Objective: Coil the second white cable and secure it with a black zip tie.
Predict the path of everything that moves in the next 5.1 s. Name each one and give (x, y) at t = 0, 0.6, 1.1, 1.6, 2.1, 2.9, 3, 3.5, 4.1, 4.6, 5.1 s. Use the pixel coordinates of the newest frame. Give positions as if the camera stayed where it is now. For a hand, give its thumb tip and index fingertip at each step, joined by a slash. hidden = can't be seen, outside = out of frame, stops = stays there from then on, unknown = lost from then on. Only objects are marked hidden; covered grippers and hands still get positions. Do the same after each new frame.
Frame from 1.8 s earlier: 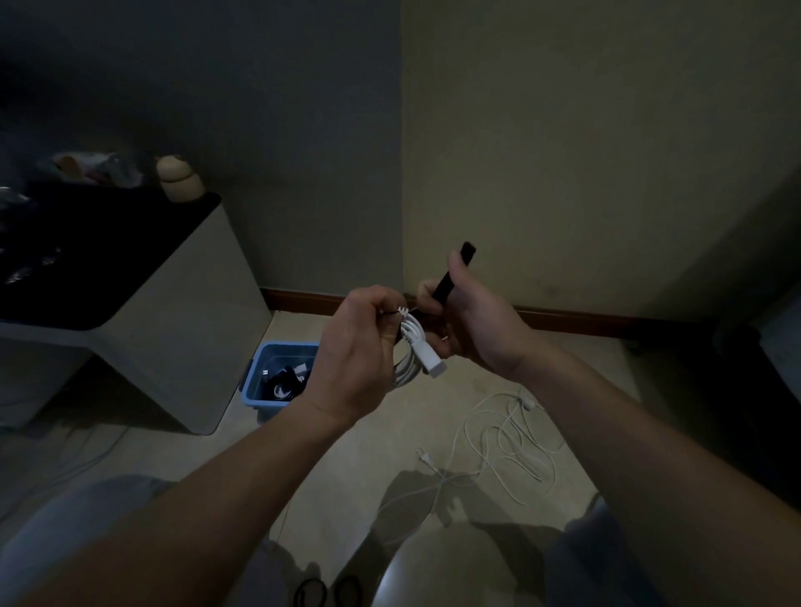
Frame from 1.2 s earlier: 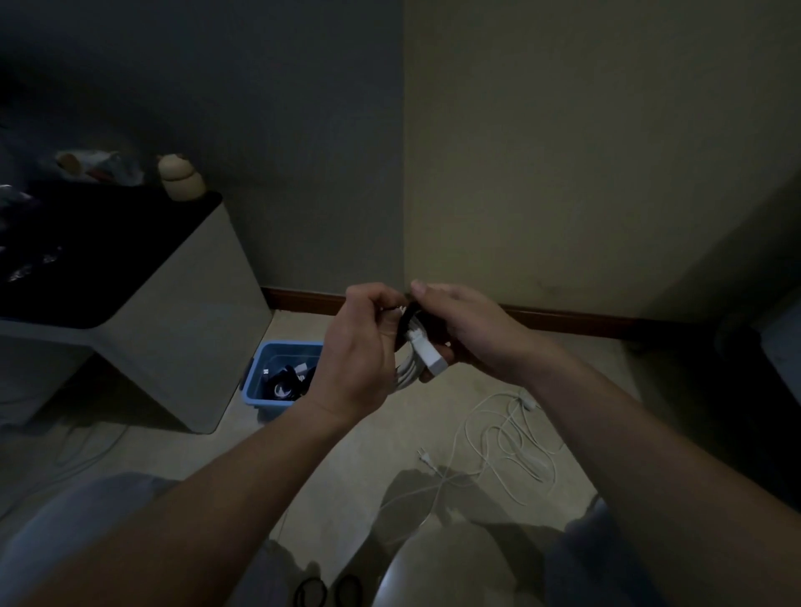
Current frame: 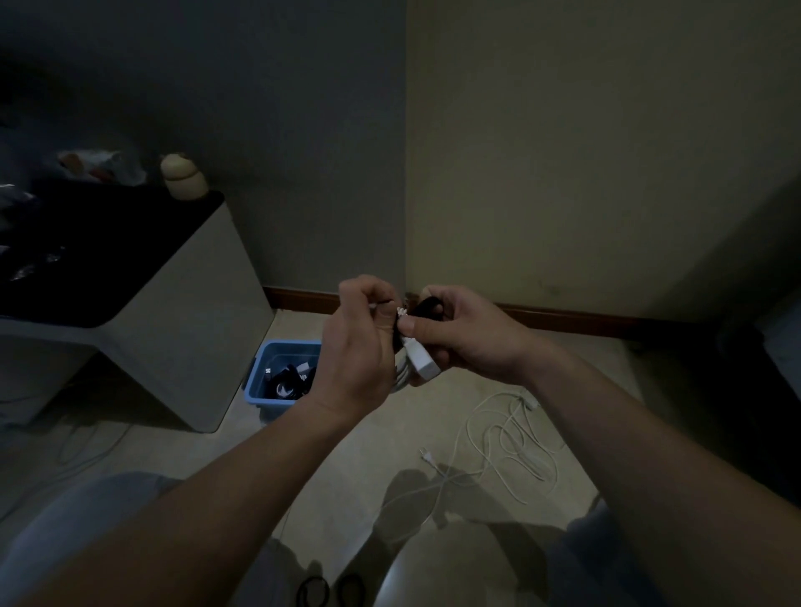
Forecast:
white power cable: (409, 355) (417, 363) (415, 375) (409, 375) (386, 399) (372, 410) (368, 409) (384, 364) (390, 315) stops
black cable tie: (419, 309) (434, 314) (417, 350) (414, 352) (399, 348) (392, 351) (392, 352) (410, 329) (426, 306) (428, 304) (394, 305)
left hand: (388, 297)/(385, 292) (415, 320)/(417, 314) (399, 348)/(419, 345) (405, 341)/(415, 336) (415, 303)/(422, 298) (411, 300)/(411, 297) (414, 302)/(416, 300) (371, 306)/(367, 320) (412, 324)/(405, 306) (403, 315)/(403, 307) (382, 308)/(383, 301)
right hand: (398, 325)/(417, 325) (418, 337)/(419, 330) (419, 354)/(409, 351) (413, 354)/(407, 343) (392, 380)/(388, 371) (378, 398)/(378, 381) (376, 395)/(376, 381) (388, 359)/(385, 342) (391, 317)/(392, 304) (400, 310)/(400, 306) (399, 309)/(392, 308)

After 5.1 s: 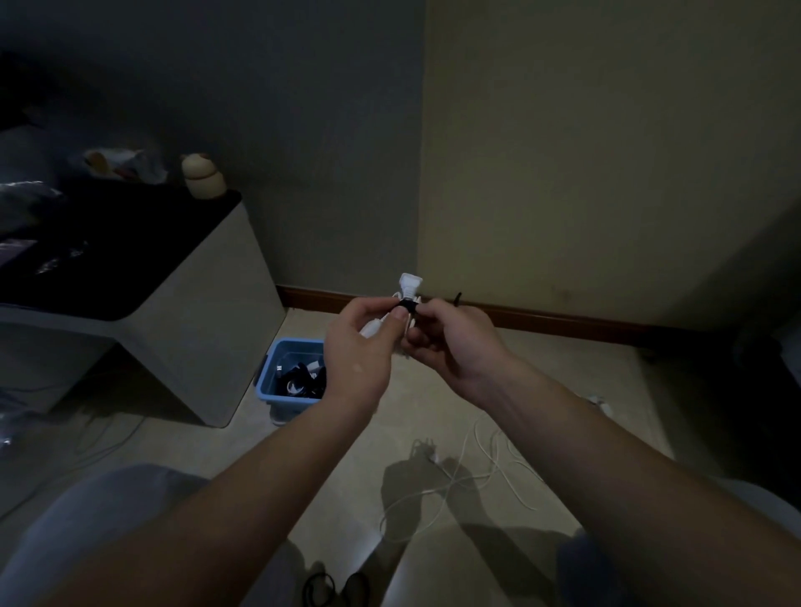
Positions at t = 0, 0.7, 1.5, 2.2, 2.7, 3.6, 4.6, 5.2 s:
white power cable: (399, 313) (406, 317) (408, 314) (408, 319) (411, 320) (405, 313) (401, 325) (381, 326)
black cable tie: (409, 305) (412, 309) (417, 314) (418, 317) (417, 315) (417, 318) (412, 318) (408, 322)
left hand: (397, 308)/(399, 301) (402, 312)/(401, 301) (412, 315)/(405, 302) (415, 320)/(411, 312) (416, 320)/(410, 303) (405, 308)/(408, 312) (392, 299)/(371, 310) (371, 295)/(376, 317)
right hand: (414, 310)/(407, 308) (416, 313)/(411, 315) (423, 322)/(423, 318) (423, 318)/(421, 316) (419, 312)/(420, 314) (418, 318)/(419, 306) (420, 312)/(412, 310) (418, 319)/(399, 315)

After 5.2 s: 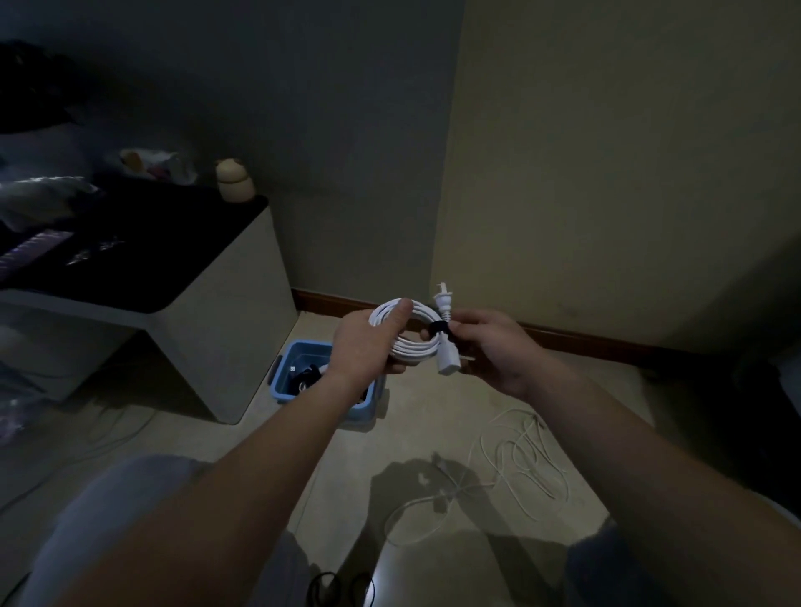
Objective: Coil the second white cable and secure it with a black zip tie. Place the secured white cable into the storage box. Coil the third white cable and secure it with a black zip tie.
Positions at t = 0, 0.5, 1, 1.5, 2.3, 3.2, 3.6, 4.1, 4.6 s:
white power cable: (413, 330) (346, 333) (343, 370) (345, 386) stops
black cable tie: (438, 328) (362, 328) (356, 365) (357, 373) (359, 385) (359, 385) (359, 385) hidden hidden
white power cable: (476, 483) (476, 483) (476, 483) (476, 483) (476, 483) (501, 464) (495, 448) (502, 407) (534, 360)
left hand: (406, 301)/(408, 322) (323, 307)/(329, 334) (330, 361)/(329, 374) (328, 379)/(322, 381) (473, 400)/(469, 407) (505, 418)/(502, 414) (506, 400)/(504, 380) (481, 310)/(479, 305) (478, 281)/(495, 309)
right hand: (446, 326)/(429, 321) (369, 326)/(363, 320) (361, 359)/(356, 357) (365, 389)/(355, 381) (521, 418)/(511, 411) (530, 436)/(530, 428) (511, 403)/(516, 389) (491, 341)/(482, 350) (489, 305)/(483, 301)

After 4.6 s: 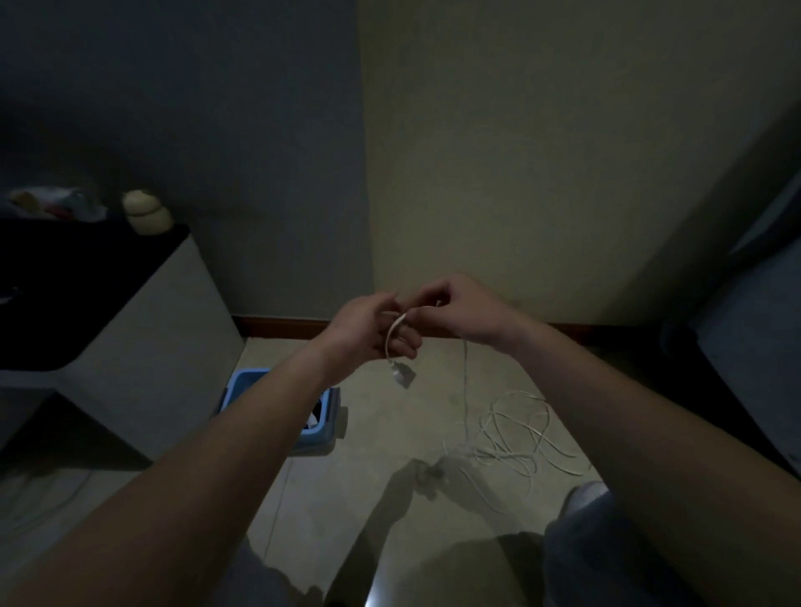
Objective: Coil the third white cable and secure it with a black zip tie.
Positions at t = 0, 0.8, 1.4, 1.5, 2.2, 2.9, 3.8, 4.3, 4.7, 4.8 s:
white power cable: (462, 363) (444, 361) (400, 347) (387, 353) (387, 345) (363, 330) (401, 349) (367, 330) (357, 337) (372, 347)
left hand: (395, 293)/(414, 320) (401, 311)/(407, 339) (313, 269)/(354, 266) (304, 269)/(344, 267) (405, 323)/(424, 361) (336, 274)/(376, 274) (420, 313)/(432, 355) (350, 279)/(381, 277) (356, 289)/(384, 300) (378, 301)/(406, 326)
right hand: (409, 315)/(405, 312) (416, 309)/(426, 319) (412, 362)/(404, 349) (407, 355)/(393, 350) (406, 317)/(442, 323) (395, 357)/(389, 363) (425, 308)/(432, 317) (407, 366)/(397, 363) (397, 354)/(386, 357) (399, 351)/(386, 352)

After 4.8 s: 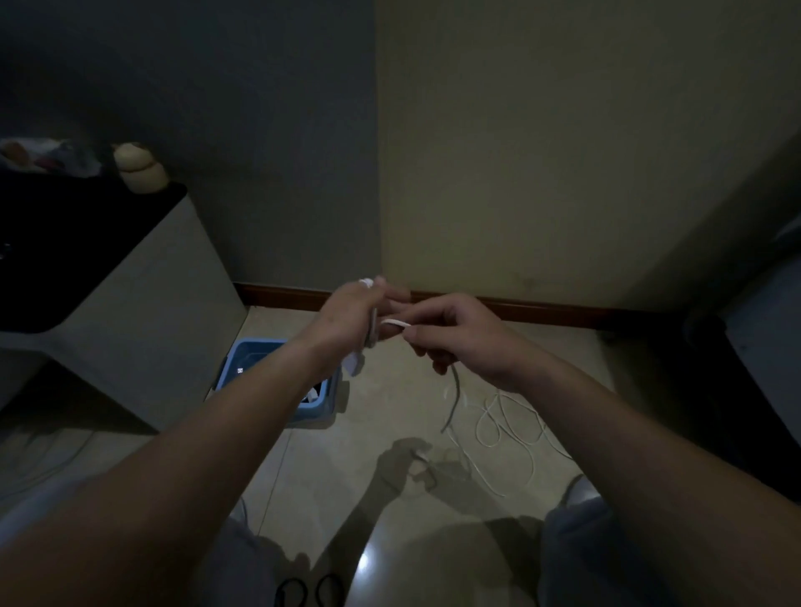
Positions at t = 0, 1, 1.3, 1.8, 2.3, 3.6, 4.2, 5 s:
white power cable: (373, 324) (343, 283) (353, 302) (399, 335) (358, 282) (384, 295) (388, 291) (387, 304)
left hand: (381, 274)/(411, 303) (305, 217)/(356, 235) (344, 237)/(386, 277) (411, 281)/(431, 358) (297, 219)/(379, 238) (382, 251)/(410, 274) (390, 272)/(414, 297) (383, 255)/(381, 276)
right hand: (402, 330)/(387, 331) (414, 356)/(411, 370) (394, 345)/(379, 360) (419, 311)/(439, 316) (414, 342)/(414, 354) (433, 308)/(434, 323) (401, 342)/(396, 354) (429, 309)/(424, 331)

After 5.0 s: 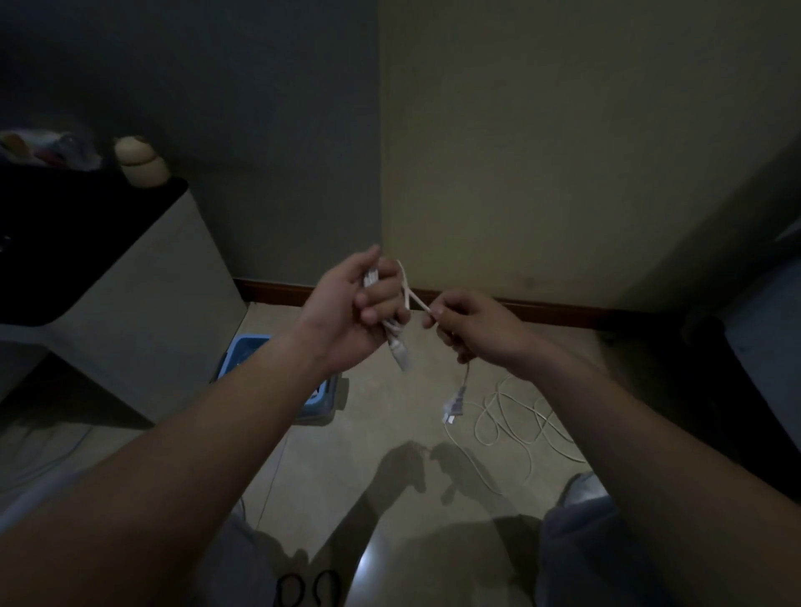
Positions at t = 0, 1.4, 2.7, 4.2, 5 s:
white power cable: (389, 300) (333, 365) (303, 454) (384, 336) (390, 347)
black cable tie: (327, 586) (327, 586) (325, 557) (418, 359) (379, 352)
left hand: (386, 251)/(384, 272) (354, 378)/(339, 397) (318, 445)/(319, 464) (385, 295)/(415, 318) (393, 309)/(395, 331)
right hand: (430, 306)/(426, 328) (372, 380)/(373, 358) (330, 554)/(335, 544) (384, 335)/(387, 340) (385, 387)/(378, 366)

